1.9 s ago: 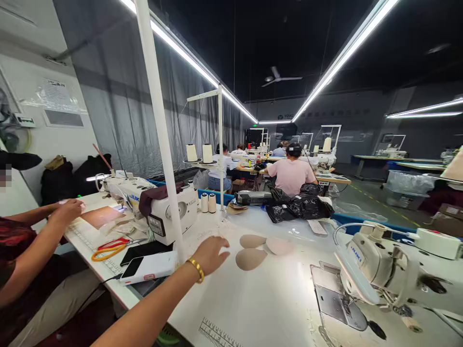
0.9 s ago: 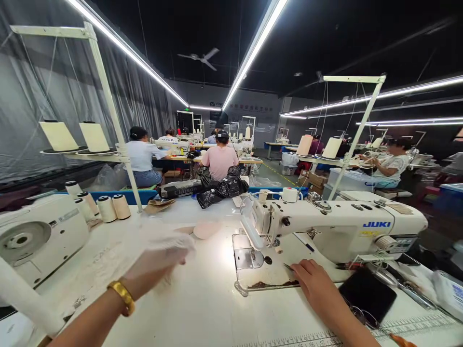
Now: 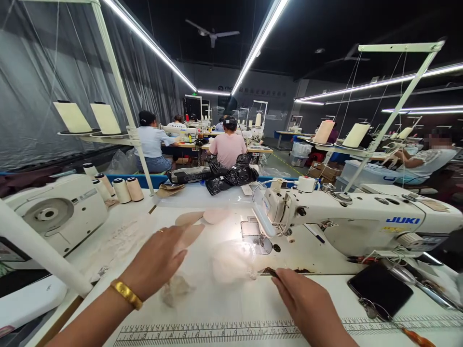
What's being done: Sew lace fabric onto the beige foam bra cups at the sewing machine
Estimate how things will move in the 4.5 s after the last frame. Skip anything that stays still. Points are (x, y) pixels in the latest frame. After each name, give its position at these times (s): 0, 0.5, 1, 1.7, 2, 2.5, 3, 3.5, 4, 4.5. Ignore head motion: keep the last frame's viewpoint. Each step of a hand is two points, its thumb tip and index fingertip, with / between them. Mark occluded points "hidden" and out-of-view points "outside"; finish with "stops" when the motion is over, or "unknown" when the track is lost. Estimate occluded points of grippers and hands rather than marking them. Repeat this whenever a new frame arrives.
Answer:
sheer cream lace piece: (233, 262) (235, 296) (234, 297) (238, 288) (236, 286) (237, 286) (236, 285) (238, 291) (233, 298) (238, 274)
sheer cream lace piece: (174, 284) (162, 258) stops
pale beige teardrop foam cup: (216, 215) (216, 215) (216, 215) (216, 215) (216, 215) (216, 215) (216, 217) (235, 251) (238, 271) (238, 263)
beige teardrop foam cup: (190, 234) (190, 234) (190, 234) (194, 232) (195, 235) (198, 224) (199, 240) stops
black thread snips: (281, 276) (314, 265) stops
left hand: (185, 251)/(194, 231) (223, 274)/(223, 281) (226, 271)/(225, 266) (193, 235)/(190, 245) (196, 224)/(193, 234) (197, 215)/(198, 220) (202, 220)/(213, 213) (219, 255)/(229, 257) (241, 283)/(250, 255) (236, 281)/(228, 271)
right hand: (276, 279)/(278, 285) (226, 334)/(219, 336) (243, 266)/(244, 279) (246, 251)/(250, 262) (245, 253)/(249, 264) (246, 254)/(250, 265) (246, 253)/(249, 265) (251, 246)/(252, 262) (247, 267)/(249, 272) (257, 263)/(252, 273)

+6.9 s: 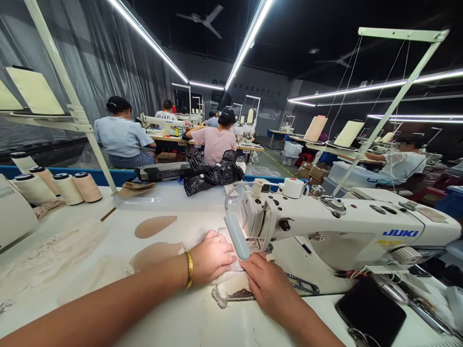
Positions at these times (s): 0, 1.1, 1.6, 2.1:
sheer cream lace piece: (235, 258) (193, 327) (194, 336) (191, 335)
pale beige teardrop foam cup: (235, 258) (198, 326) (201, 336) (201, 346)
left hand: (230, 267)/(233, 263) (180, 290)/(188, 290) (190, 306)/(196, 298) (197, 332)/(208, 323)
right hand: (253, 273)/(242, 273) outside/(218, 301) unknown

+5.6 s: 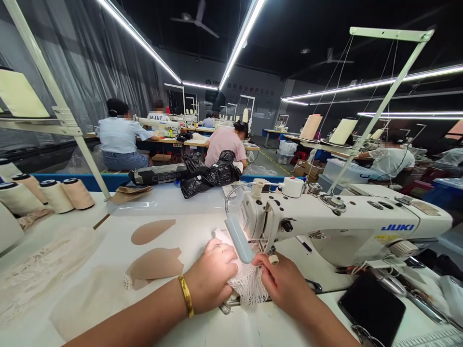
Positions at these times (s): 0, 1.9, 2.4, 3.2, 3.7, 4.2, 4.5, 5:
sheer cream lace piece: (245, 275) (242, 270) (240, 268) (244, 268) (237, 264) (234, 248) (225, 244) (225, 244)
sheer cream lace piece: (88, 308) (88, 308) (88, 308) (88, 308) (88, 308) (88, 308) (88, 308) outside
pale beige teardrop foam cup: (239, 262) (240, 266) (239, 265) (240, 265) (235, 261) (233, 244) (226, 239) (226, 239)
left hand: (232, 281)/(231, 283) (232, 267)/(232, 280) unknown
right hand: (267, 268)/(254, 266) (264, 272)/(242, 258) (270, 264)/(256, 260) (268, 263)/(256, 257) (264, 282)/(253, 290) (261, 274)/(247, 273) (260, 277)/(246, 274) (222, 339)/(205, 324)

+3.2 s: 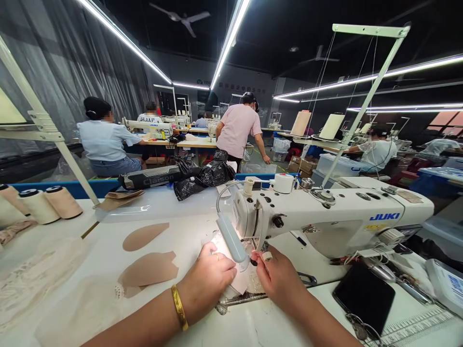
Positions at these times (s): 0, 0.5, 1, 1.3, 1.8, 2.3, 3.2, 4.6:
sheer cream lace piece: (239, 268) (232, 264) (229, 248) (220, 245) stops
sheer cream lace piece: (80, 314) (80, 314) (80, 314) (80, 314) outside outside outside (189, 339)
pale beige teardrop foam cup: (235, 265) (231, 262) (228, 244) (221, 240) stops
beige teardrop foam cup: (150, 268) (150, 268) (150, 268) (150, 268) (150, 268) (150, 268) (150, 268) (194, 269)
left hand: (225, 269)/(234, 275) (223, 289)/(228, 296) unknown
right hand: (263, 261)/(251, 256) (260, 280)/(250, 289) (258, 272)/(243, 273) (257, 275)/(242, 274) (217, 341)/(199, 328) outside (204, 324)/(208, 346) (230, 293)/(214, 292)

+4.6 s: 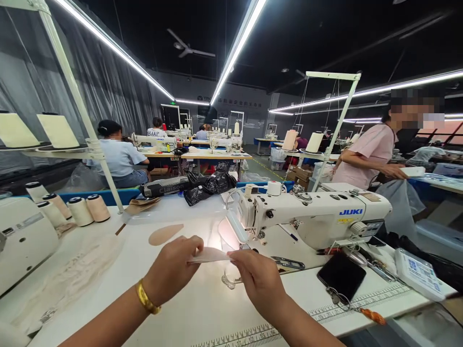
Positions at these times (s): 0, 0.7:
sheer cream lace piece: (213, 289) (233, 264)
beige teardrop foam cup: (210, 254) (234, 262)
left hand: (199, 254)/(199, 257) (226, 267)/(226, 277)
right hand: (239, 261)/(228, 259) (250, 264)/(242, 271)

